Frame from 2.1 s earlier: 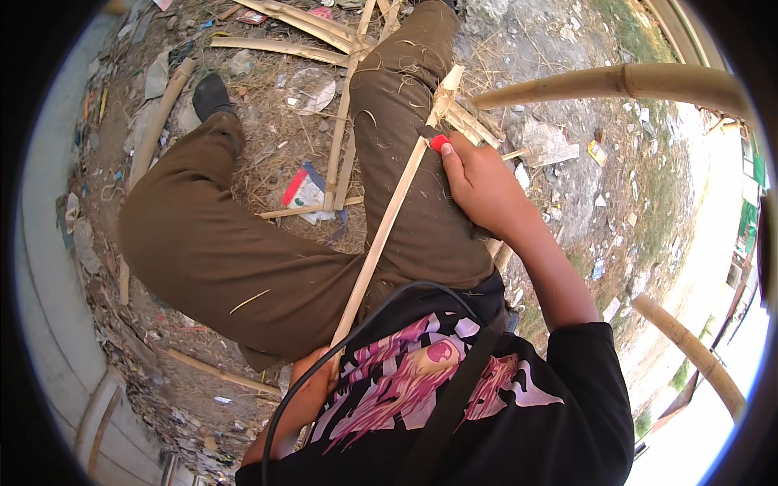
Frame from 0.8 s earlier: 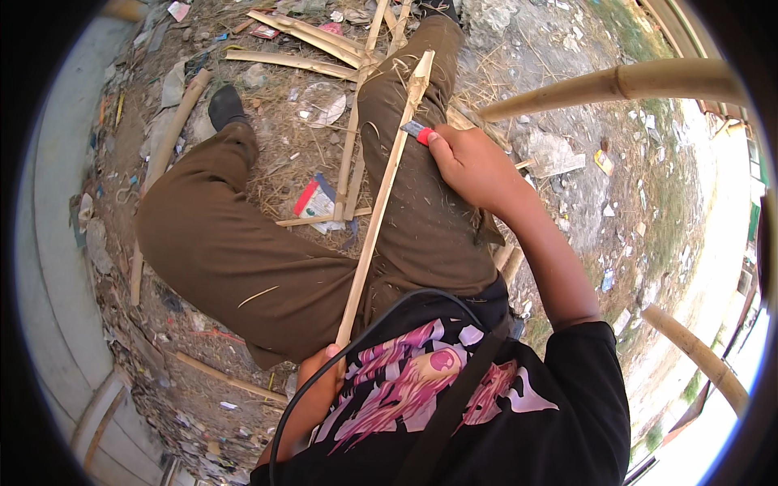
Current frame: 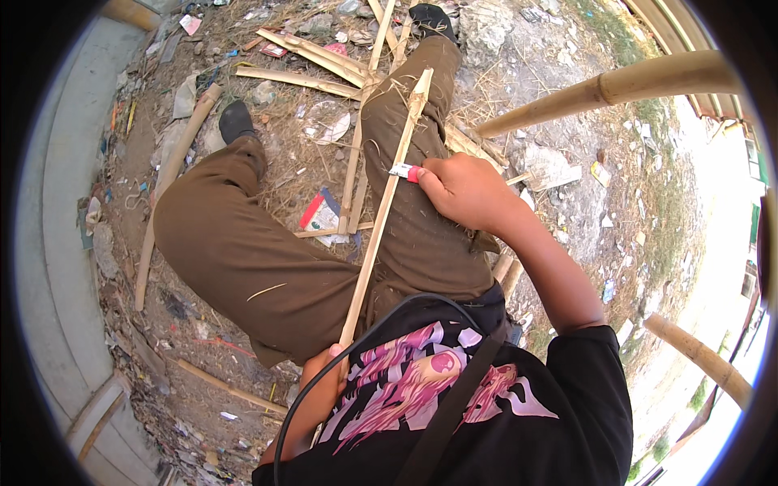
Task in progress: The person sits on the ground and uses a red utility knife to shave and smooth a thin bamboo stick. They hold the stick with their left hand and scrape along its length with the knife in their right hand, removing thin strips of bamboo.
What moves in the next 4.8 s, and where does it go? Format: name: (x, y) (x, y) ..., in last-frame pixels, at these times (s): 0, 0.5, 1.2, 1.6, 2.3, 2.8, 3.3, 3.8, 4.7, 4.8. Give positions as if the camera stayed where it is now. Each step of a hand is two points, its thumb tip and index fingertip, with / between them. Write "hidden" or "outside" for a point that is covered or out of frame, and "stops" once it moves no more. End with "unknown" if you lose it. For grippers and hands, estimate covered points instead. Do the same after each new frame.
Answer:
left hand: (334, 342)/(347, 370) (335, 339)/(349, 367) (335, 333)/(348, 365) (340, 335)/(355, 364) (350, 326)/(359, 349) (384, 311)/(401, 309) (389, 325)/(411, 321) (422, 295)/(419, 312) (345, 256)/(363, 282) (345, 261)/(362, 286)
right hand: (425, 174)/(437, 187) (420, 191)/(436, 202) (427, 203)/(435, 218) (419, 208)/(431, 218) (413, 216)/(412, 228) (468, 212)/(482, 179) (487, 220)/(519, 227) (497, 72)/(529, 82) (405, 128)/(434, 107) (409, 132)/(434, 112)

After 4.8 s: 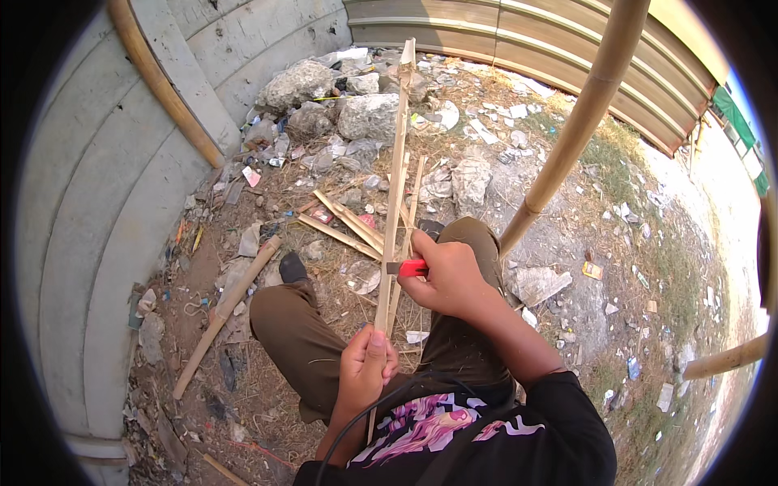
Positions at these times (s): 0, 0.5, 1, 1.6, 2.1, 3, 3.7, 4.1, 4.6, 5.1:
left hand: (378, 333)/(388, 353) (398, 357)/(406, 376) (396, 391)/(400, 405) (388, 401)/(386, 419) (391, 389)/(401, 391) (404, 376)/(402, 387) (407, 384)/(402, 394) (406, 385)/(402, 396) (409, 362)/(410, 375) (411, 367)/(405, 380)
right hand: (408, 268)/(420, 255) (445, 238)/(456, 227) (473, 201)/(486, 200) (464, 237)/(472, 231) (457, 231)/(470, 225) (461, 280)/(474, 276) (460, 258)/(474, 257) (459, 264)/(470, 260) (455, 259)/(462, 252) (452, 275)/(462, 273)

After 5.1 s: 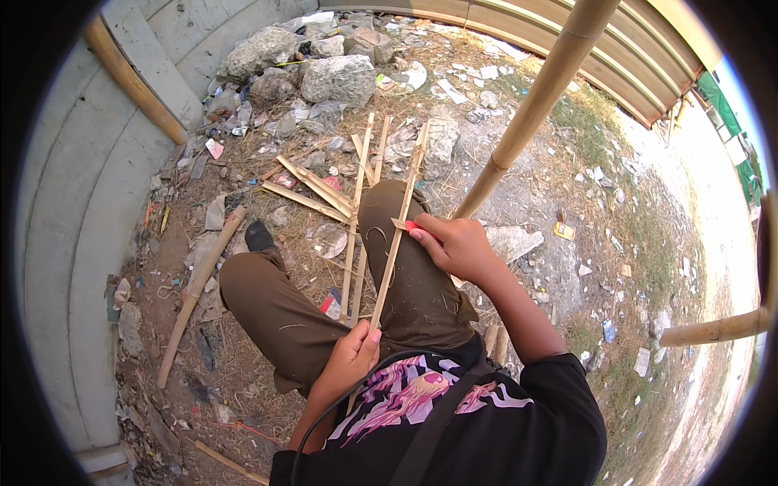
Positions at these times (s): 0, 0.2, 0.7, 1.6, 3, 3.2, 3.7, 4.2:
left hand: (379, 332)/(374, 346) (380, 332)/(374, 348) (375, 326)/(366, 341) (372, 308)/(384, 303) (359, 305)/(368, 303) (366, 322)/(375, 328) (359, 307)/(369, 328) (357, 324)/(367, 345)
right hand: (415, 234)/(426, 232) (413, 234)/(426, 232) (406, 227)/(414, 223) (418, 208)/(419, 195) (389, 275)/(402, 265) (390, 280)/(405, 271) (388, 296)/(404, 285) (386, 267)/(400, 262)

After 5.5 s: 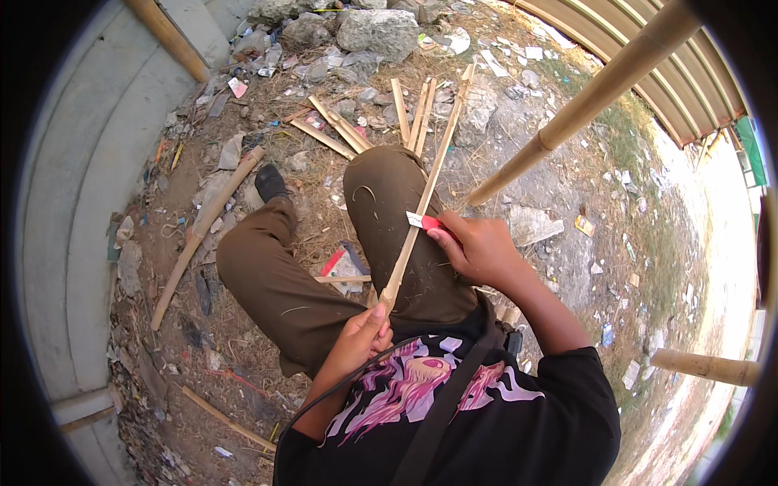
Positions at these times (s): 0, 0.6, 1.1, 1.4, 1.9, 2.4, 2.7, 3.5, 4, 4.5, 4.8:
left hand: (379, 302)/(381, 331) (376, 296)/(392, 308) (377, 286)/(386, 308) (374, 283)/(384, 306) (392, 254)/(398, 263) (367, 253)/(376, 283) (345, 243)/(379, 256) (382, 282)/(388, 304) (364, 286)/(373, 310) (386, 308)/(388, 327) (371, 301)/(377, 320)
right hand: (431, 239)/(442, 234) (427, 243)/(444, 237) (419, 228)/(437, 224) (416, 222)/(431, 217) (415, 219)/(425, 208) (439, 57)/(445, 59) (416, 172)/(420, 166) (440, 183)/(454, 182) (404, 195)/(426, 185) (459, 115)/(473, 124) (419, 168)/(437, 164)

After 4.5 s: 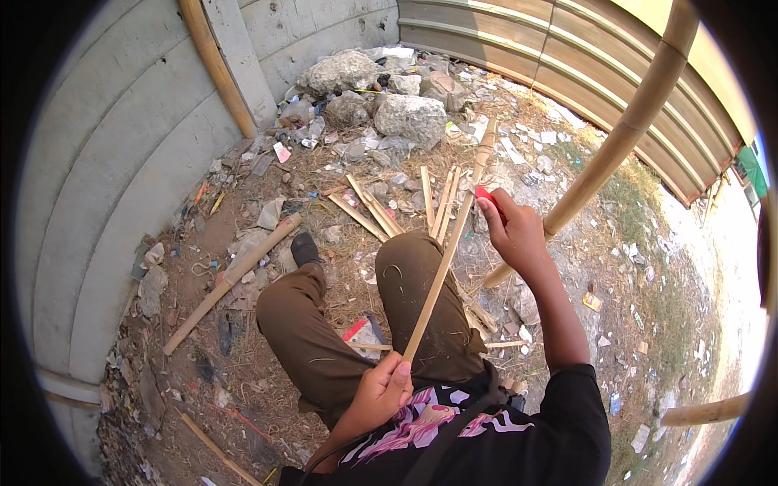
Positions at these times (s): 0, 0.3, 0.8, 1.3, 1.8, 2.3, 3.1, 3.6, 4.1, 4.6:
left hand: (407, 364)/(406, 381) (395, 356)/(398, 373) (392, 362)/(395, 377) (383, 362)/(386, 379) (387, 334)/(387, 352) (399, 363)/(399, 379) (333, 391)/(331, 411) (341, 388)/(338, 399) (350, 392)/(342, 402) (356, 385)/(349, 396)
right hand: (477, 211)/(488, 218) (444, 253)/(458, 250) (470, 186)/(481, 191) (443, 217)/(455, 216) (413, 303)/(431, 293) (467, 217)/(478, 220) (486, 270)/(475, 282) (450, 248)/(449, 260) (439, 248)/(442, 268) (444, 251)/(455, 283)

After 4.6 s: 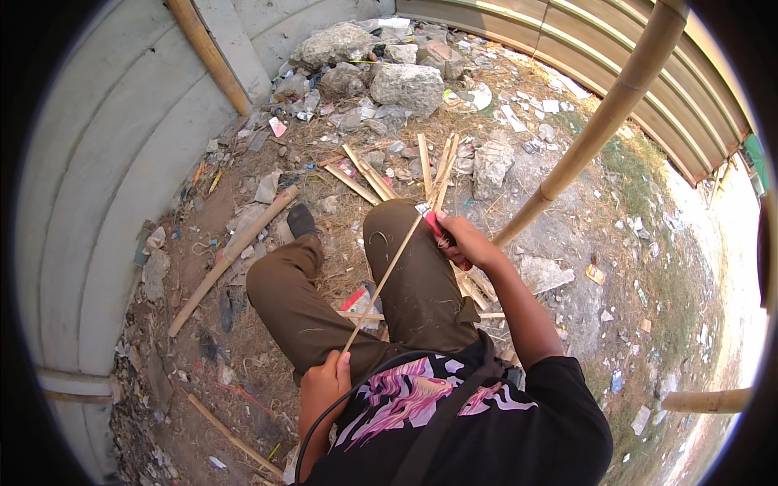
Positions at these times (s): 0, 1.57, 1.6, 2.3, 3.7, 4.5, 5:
left hand: (347, 354)/(342, 367) (353, 269)/(374, 243) (351, 279)/(370, 250) (425, 287)/(431, 289) (414, 315)/(411, 324) (324, 393)/(324, 397) (367, 341)/(370, 351)
right hand: (433, 215)/(446, 247) (466, 223)/(463, 232) (471, 227)/(468, 236) (476, 240)/(484, 243) (451, 280)/(465, 285) (455, 268)/(468, 276) (466, 272)/(473, 281)

